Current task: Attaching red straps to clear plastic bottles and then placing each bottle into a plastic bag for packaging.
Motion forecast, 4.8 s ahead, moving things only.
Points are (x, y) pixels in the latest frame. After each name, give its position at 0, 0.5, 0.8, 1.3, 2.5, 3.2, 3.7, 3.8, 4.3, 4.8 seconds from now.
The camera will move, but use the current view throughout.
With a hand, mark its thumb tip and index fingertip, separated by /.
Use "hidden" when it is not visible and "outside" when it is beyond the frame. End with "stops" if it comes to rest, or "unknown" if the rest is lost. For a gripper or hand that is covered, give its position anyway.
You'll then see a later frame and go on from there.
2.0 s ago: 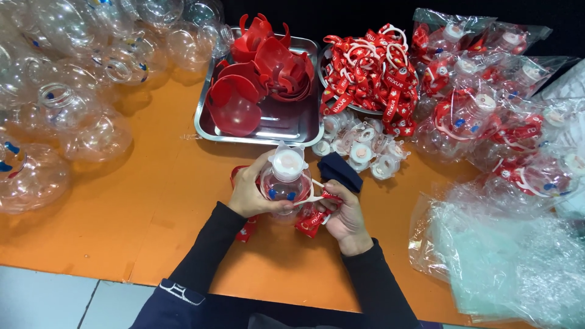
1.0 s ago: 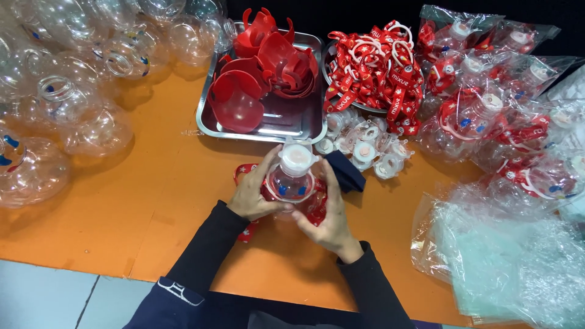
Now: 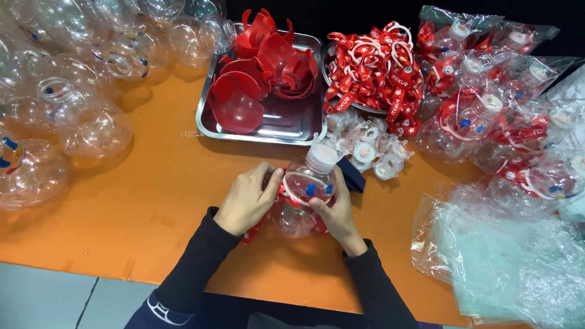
clear snowman bottle with white crown cap: (304, 192) (313, 192) (318, 195) (312, 197) (318, 193) (316, 194) (313, 197) (311, 196) (313, 198) (320, 195)
red strap with white ring: (279, 194) (292, 195) (293, 188) (265, 197) (279, 179) (274, 182) (267, 192) (265, 195) (269, 187) (285, 186)
left hand: (279, 172)/(276, 181) (287, 174)/(282, 180) (293, 174)/(284, 182) (287, 181)/(273, 196) (272, 184)/(282, 153) (289, 197)/(284, 185) (294, 177)/(277, 190) (285, 178)/(270, 190) (286, 182)/(273, 196) (310, 230)/(304, 159)
right hand: (305, 201)/(318, 156) (311, 204)/(328, 157) (297, 220)/(341, 168) (299, 216)/(330, 177) (301, 217)/(330, 161) (299, 218)/(329, 163) (306, 223)/(323, 168) (310, 215)/(316, 184) (312, 216)/(322, 168) (319, 212)/(331, 160)

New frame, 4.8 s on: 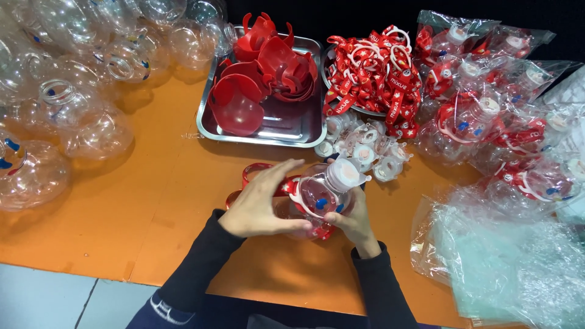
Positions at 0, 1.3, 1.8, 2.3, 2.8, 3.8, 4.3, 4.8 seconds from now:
clear snowman bottle with white crown cap: (320, 197) (288, 183) (281, 189) (281, 191) (285, 197) (278, 183) (279, 187) (287, 194)
red strap with white ring: (285, 188) (312, 212) (310, 205) (314, 209) (318, 211) (308, 201) (310, 203) (312, 212)
left hand: (311, 232)/(304, 161) (295, 199)/(290, 152) (280, 202)/(287, 167) (277, 197)/(287, 172) (285, 199)/(288, 183) (282, 189)/(277, 153) (283, 207)/(275, 148) (287, 227)/(283, 162)
right hand: (319, 214)/(331, 162) (317, 191)/(311, 180) (313, 203)/(311, 195) (302, 216)/(312, 216) (305, 213)/(316, 217) (303, 204)/(304, 189) (305, 197)/(307, 192) (326, 184)/(309, 181)

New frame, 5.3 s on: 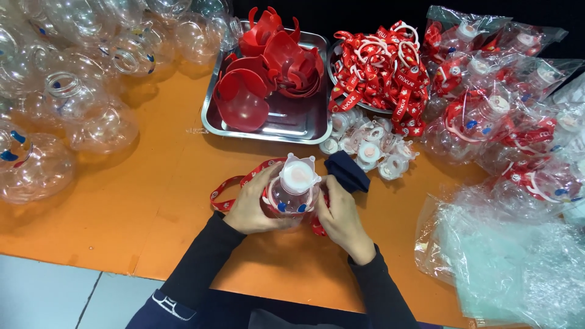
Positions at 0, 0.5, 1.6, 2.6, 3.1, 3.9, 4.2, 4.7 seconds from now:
clear snowman bottle with white crown cap: (292, 193) (292, 196) (295, 200) (297, 197) (300, 197) (311, 189) (311, 192) (302, 194)
red strap with white ring: (319, 208) (323, 217) (251, 180) (263, 187) (272, 186) (280, 185) (274, 187) (272, 192)
left hand: (299, 227)/(287, 165) (299, 224)/(292, 173) (296, 233)/(291, 172) (270, 191)/(276, 179) (272, 186)/(267, 201) (287, 181)/(284, 198) (283, 204)/(282, 153) (302, 212)/(303, 160)
right hand: (320, 187)/(314, 190) (316, 187)/(314, 204) (279, 230)/(306, 168) (287, 220)/(306, 181) (290, 216)/(310, 178) (298, 205)/(323, 169) (300, 209)/(326, 169) (301, 216)/(336, 157)

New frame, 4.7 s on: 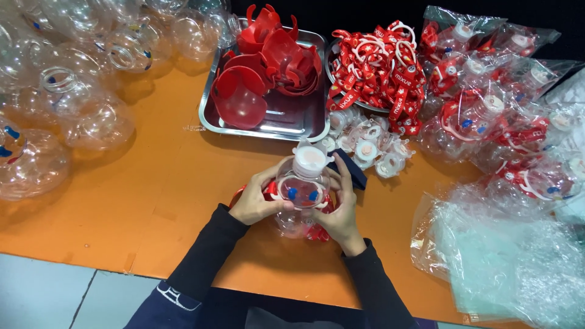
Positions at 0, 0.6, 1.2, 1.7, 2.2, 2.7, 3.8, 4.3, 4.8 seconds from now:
clear snowman bottle with white crown cap: (301, 192) (295, 187) (291, 183) (254, 150) (330, 171) (278, 174) (298, 184) (301, 189) (310, 196)
red strap with white ring: (271, 190) (267, 186) (312, 187) (308, 184) (368, 167) (322, 190) (317, 173) (325, 177) (338, 187)
left hand: (301, 210)/(302, 158) (291, 192)/(296, 164) (282, 184)/(291, 160) (213, 143)/(248, 121) (273, 140)/(325, 125) (259, 176)/(275, 147) (286, 212)/(288, 148) (292, 212)/(290, 166) (305, 229)/(272, 171)
right hand: (300, 214)/(334, 155) (320, 190)/(318, 159) (291, 232)/(317, 161) (288, 210)/(315, 159) (286, 210)/(290, 195) (314, 187)/(328, 173) (327, 156)/(314, 130) (334, 170)/(325, 169) (364, 193)/(358, 191)

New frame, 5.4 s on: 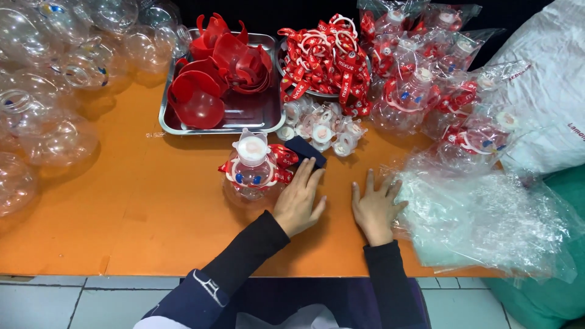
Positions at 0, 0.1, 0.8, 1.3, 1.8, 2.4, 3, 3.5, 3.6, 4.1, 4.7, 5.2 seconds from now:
clear plastic bag: hidden hidden hidden hidden (412, 189) (398, 179) (368, 171) (365, 166) (351, 164) (337, 167) (340, 162) (336, 192)
left hand: (322, 197)/(322, 170) (324, 198)/(322, 171) (343, 214)/(342, 199) (367, 208)/(363, 200) (363, 210)/(363, 200) (367, 185)/(366, 181) (333, 175)/(332, 171) (370, 191)/(397, 180) (364, 187)/(389, 175) (339, 188)/(349, 171) (323, 201)/(328, 184) (247, 208)/(275, 180)
right hand: (355, 184)/(371, 174) (356, 181)/(371, 172) (370, 182)/(370, 167) (352, 190)/(367, 167) (428, 177)/(423, 177) (399, 168)/(399, 172) (410, 184)/(409, 185) (397, 161)/(367, 140) (395, 148)/(372, 131) (369, 149)/(343, 136) (375, 146)/(355, 135) (386, 160)/(374, 156)

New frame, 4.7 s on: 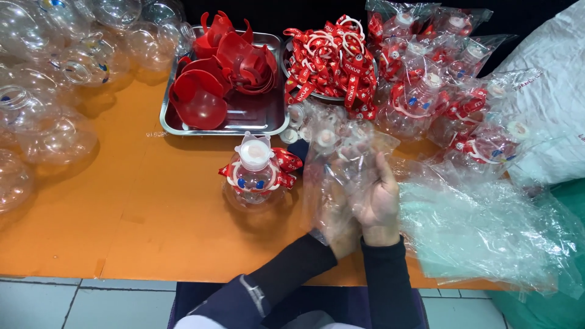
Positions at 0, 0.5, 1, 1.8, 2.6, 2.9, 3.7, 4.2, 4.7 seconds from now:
clear plastic bag: (346, 169) (341, 200) (330, 206) (328, 197) (322, 194) (325, 197) (338, 201) (372, 193) (476, 202)
left hand: (327, 208)/(332, 190) (251, 216)/(280, 187) (258, 227)/(267, 223) (251, 236)/(245, 240) (244, 227)/(234, 222) (254, 227)/(246, 227) (266, 241)/(260, 240) (282, 213)/(279, 215) (343, 236)/(344, 217)
right hand: (384, 155)/(364, 143) (394, 169)/(382, 165) (395, 181)/(390, 175) (408, 179)/(413, 169) (401, 172)/(407, 164) (409, 170)/(414, 163) (427, 168)/(434, 160) (458, 153)/(473, 144) (555, 162)/(561, 151)

